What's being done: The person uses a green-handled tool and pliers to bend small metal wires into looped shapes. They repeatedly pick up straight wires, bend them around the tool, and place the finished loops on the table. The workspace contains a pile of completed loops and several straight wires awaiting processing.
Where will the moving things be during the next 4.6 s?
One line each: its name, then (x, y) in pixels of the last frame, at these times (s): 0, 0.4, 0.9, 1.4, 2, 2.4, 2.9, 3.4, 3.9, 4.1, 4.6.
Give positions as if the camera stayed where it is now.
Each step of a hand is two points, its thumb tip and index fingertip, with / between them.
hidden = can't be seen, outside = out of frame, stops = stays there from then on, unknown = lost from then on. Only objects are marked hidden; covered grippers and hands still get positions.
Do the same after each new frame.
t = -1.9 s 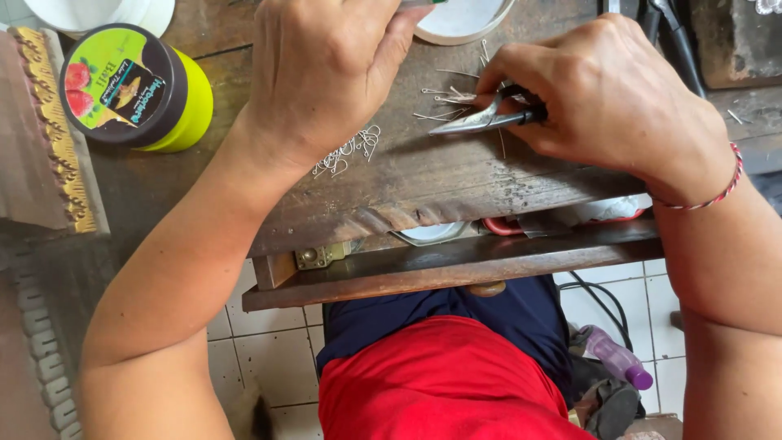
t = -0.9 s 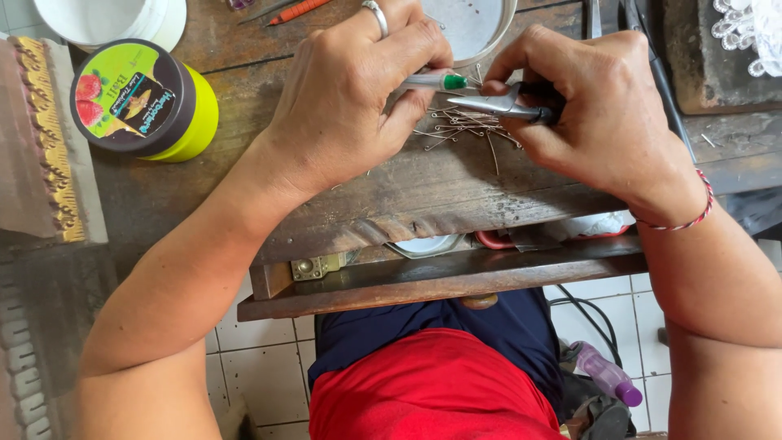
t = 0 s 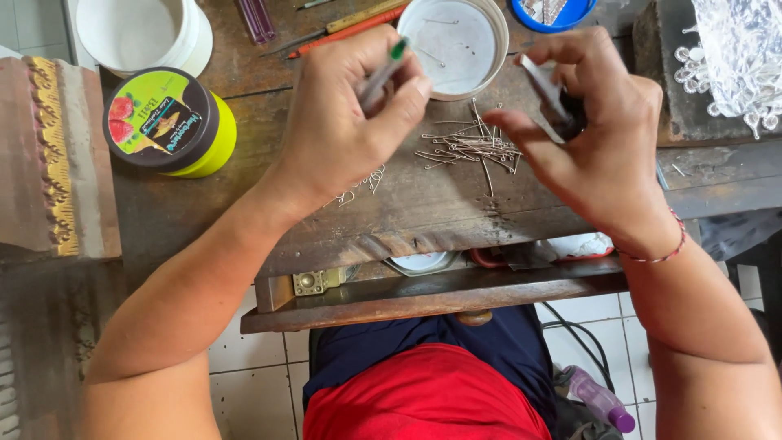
clear pen with green tip: (379, 77) (313, 51) (344, 64) (340, 65) (344, 67) (343, 56) (347, 58) (392, 102) (463, 90) (473, 98) (474, 117)
steel pliers with black handles: (556, 100) (506, 119) (501, 110) (497, 117) (497, 118) (503, 114) (505, 113) (558, 108) (592, 109) (572, 106) (563, 119)
thin silver eye-pin wire: (422, 86) (386, 72) (419, 86) (419, 86) (420, 87) (424, 81) (436, 79) (473, 112) (495, 119) (484, 114) (482, 120)
left hand: (428, 80)/(414, 109) (374, 69)/(353, 82) (402, 83)/(383, 92) (403, 78)/(383, 84) (402, 81)/(385, 80) (412, 66)/(391, 78) (427, 69)/(428, 88) (466, 106)/(457, 118) (454, 102)/(501, 56) (465, 119)/(473, 90) (483, 127)/(475, 127)
right hand: (483, 108)/(536, 69) (504, 104)/(480, 88) (529, 99)/(485, 66) (522, 105)/(476, 78) (515, 104)/(475, 81) (517, 103)/(478, 75) (520, 107)/(477, 76) (479, 113)/(502, 96) (515, 105)/(522, 115) (504, 111)/(507, 132) (499, 116)/(509, 139)

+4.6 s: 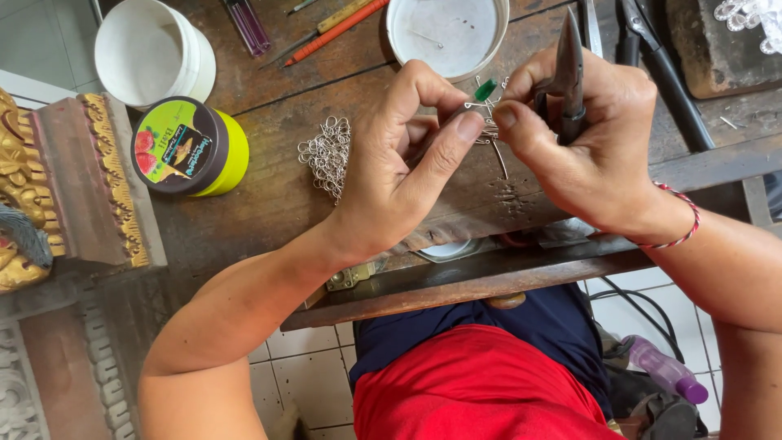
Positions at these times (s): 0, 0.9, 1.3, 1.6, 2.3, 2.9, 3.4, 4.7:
clear pen with green tip: (464, 109) (478, 112) (479, 167) (483, 160) (478, 108) (419, 65) (418, 65) (427, 66)
steel pliers with black handles: (571, 92) (559, 109) (553, 147) (567, 138) (570, 102) (513, 104) (509, 106) (535, 80)
thin silver eye-pin wire: (481, 105) (473, 114) (474, 153) (478, 152) (481, 111) (431, 76) stops
left hand: (474, 119)/(466, 118) (472, 123)/(457, 136) (470, 168)/(464, 178) (470, 164)/(451, 176) (476, 122)/(477, 104) (408, 72)/(421, 62) (407, 72)/(419, 65) (425, 82)/(433, 70)
right hand: (500, 98)/(513, 121) (501, 111)/(503, 126) (493, 156)/(468, 129) (498, 156)/(481, 138) (492, 99)/(506, 104) (476, 121)/(457, 89) (481, 127)/(460, 99) (508, 98)/(481, 76)

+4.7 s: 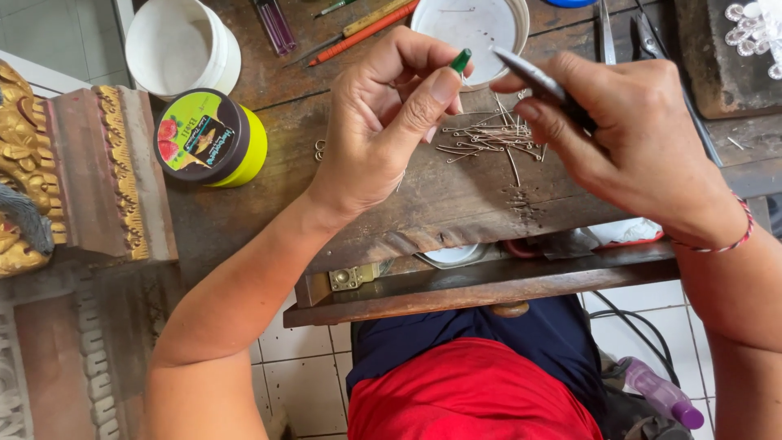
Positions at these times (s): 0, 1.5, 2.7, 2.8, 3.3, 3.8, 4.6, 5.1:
clear pen with green tip: (455, 68) (392, 78) (390, 85) (392, 85) (405, 86) (404, 90) (389, 81) (386, 86)
steel pliers with black handles: (552, 89) (516, 105) (514, 112) (514, 113) (520, 112) (515, 120) (517, 114) (510, 117)
thin silver eye-pin wire: (462, 79) (455, 75) (455, 90) (455, 91) (465, 93) (463, 95) (449, 81) (446, 86)
left hand: (452, 82)/(459, 72) (431, 77)/(432, 92) (434, 82)/(428, 109) (433, 85)/(423, 111) (439, 90)/(435, 108) (436, 95)/(433, 107) (422, 72)/(438, 87) (423, 79)/(430, 93)
right hand: (525, 105)/(500, 83) (500, 108)/(482, 75) (490, 123)/(473, 100) (490, 123)/(476, 102) (496, 126)/(486, 120) (491, 131)/(492, 138) (490, 127)/(474, 119) (482, 137)/(470, 131)

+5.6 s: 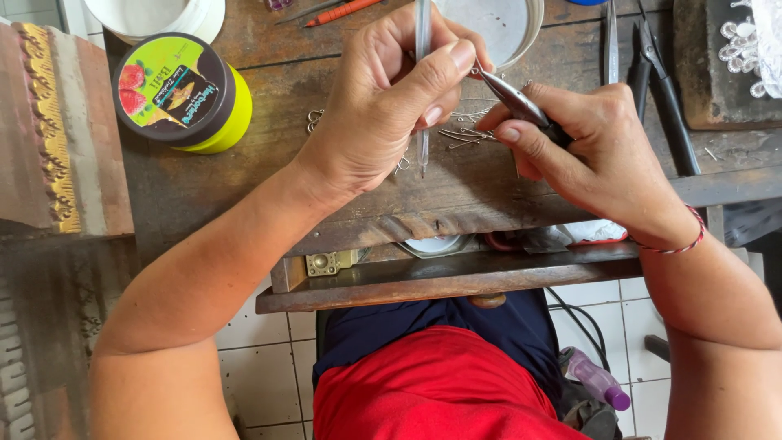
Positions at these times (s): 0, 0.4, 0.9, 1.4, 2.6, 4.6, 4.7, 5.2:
clear pen with green tip: (423, 51) (426, 58) (467, 93) (437, 85) (422, 88) (384, 105) (370, 73) (396, 83)
steel pliers with black handles: (527, 106) (528, 118) (597, 91) (552, 99) (539, 100) (524, 124) (530, 116) (547, 94)
thin silver eye-pin wire: (475, 68) (473, 85) (527, 110) hidden (489, 83) hidden hidden hidden
left hand: (465, 51)/(453, 69) (474, 63)/(450, 82) (522, 106)/(514, 121) (484, 94)/(473, 115) (490, 99)/(488, 111) (397, 138)/(381, 113) (394, 91)/(371, 77) unknown
right hand: (500, 126)/(481, 122) (505, 145)/(517, 166) (528, 97)/(545, 109) (528, 96)/(518, 67) (558, 82)/(510, 54) (524, 131)/(530, 107) (543, 124)/(541, 103) (547, 112)/(537, 84)

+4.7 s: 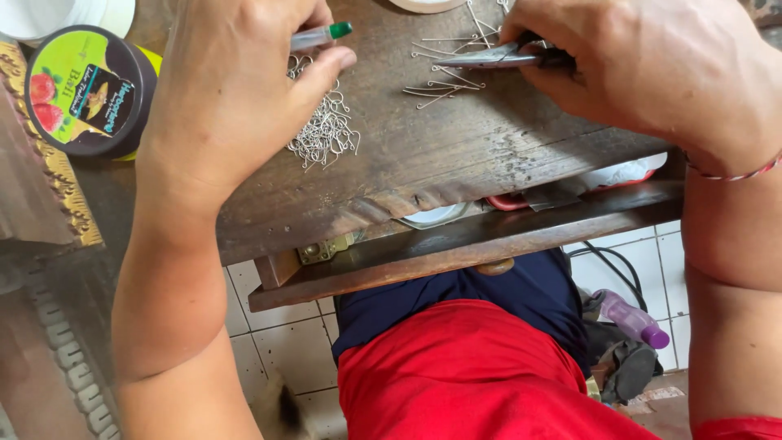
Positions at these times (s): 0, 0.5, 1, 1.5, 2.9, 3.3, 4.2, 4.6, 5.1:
clear pen with green tip: (308, 38) (332, 47) (365, 59) (412, 77) (308, 54) (329, 71) (316, 55) (304, 57) (385, 93)
steel pliers with black handles: (516, 56) (532, 24) (586, 11) outside (544, 32) (515, 46) (540, 21) (536, 24) (564, 107)
thin silver eye-pin wire: hidden hidden hidden hidden (406, 48) (411, 51) outside outside (497, 59)
right hand: (533, 64)/(527, 37) (534, 48)/(519, 13) (564, 6)/(616, 76) (550, 36)/(549, 34) (504, 16)/outside (512, 18)/outside outside outside (510, 83)/(506, 45)

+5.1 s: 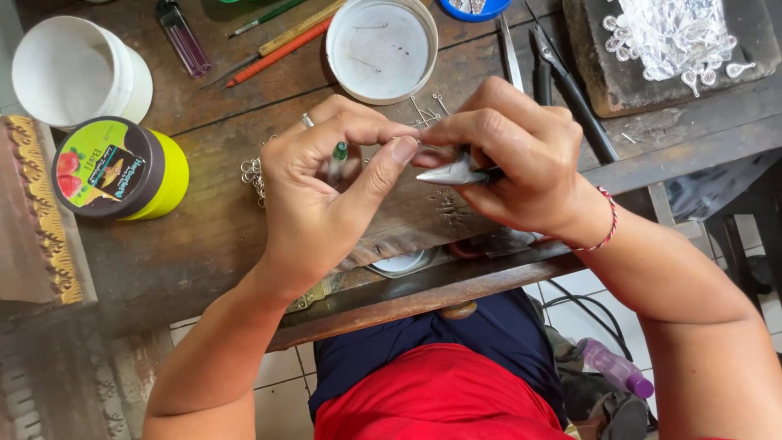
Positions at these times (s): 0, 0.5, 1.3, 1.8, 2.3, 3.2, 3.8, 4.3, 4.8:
clear pen with green tip: (337, 166) (364, 132) (411, 121) (418, 129) (420, 128) (421, 152) (441, 193) (442, 154) (369, 113)
steel pliers with black handles: (470, 174) (493, 147) (502, 118) (507, 125) (504, 131) (500, 149) (513, 159) (527, 147) (491, 118)
thin silver eye-pin wire: (418, 142) (420, 125) (422, 119) (424, 126) (427, 124) (423, 152) (438, 188) (442, 148) (385, 124)
left hand: (409, 140)/(410, 142) (394, 138)/(406, 84) (403, 133)/(408, 129) (422, 145)/(408, 152) (421, 146)/(407, 150) (413, 159)/(392, 175) (432, 206)/(411, 209) (446, 168)/(439, 144) (372, 124)/(372, 108)
right hand: (429, 158)/(427, 132) (446, 130)/(445, 131) (443, 117)/(448, 136) (450, 125)/(453, 140) (451, 124)/(459, 137) (435, 145)/(447, 156) (452, 193)/(441, 170) (453, 144)/(470, 150) (432, 152)/(441, 110)

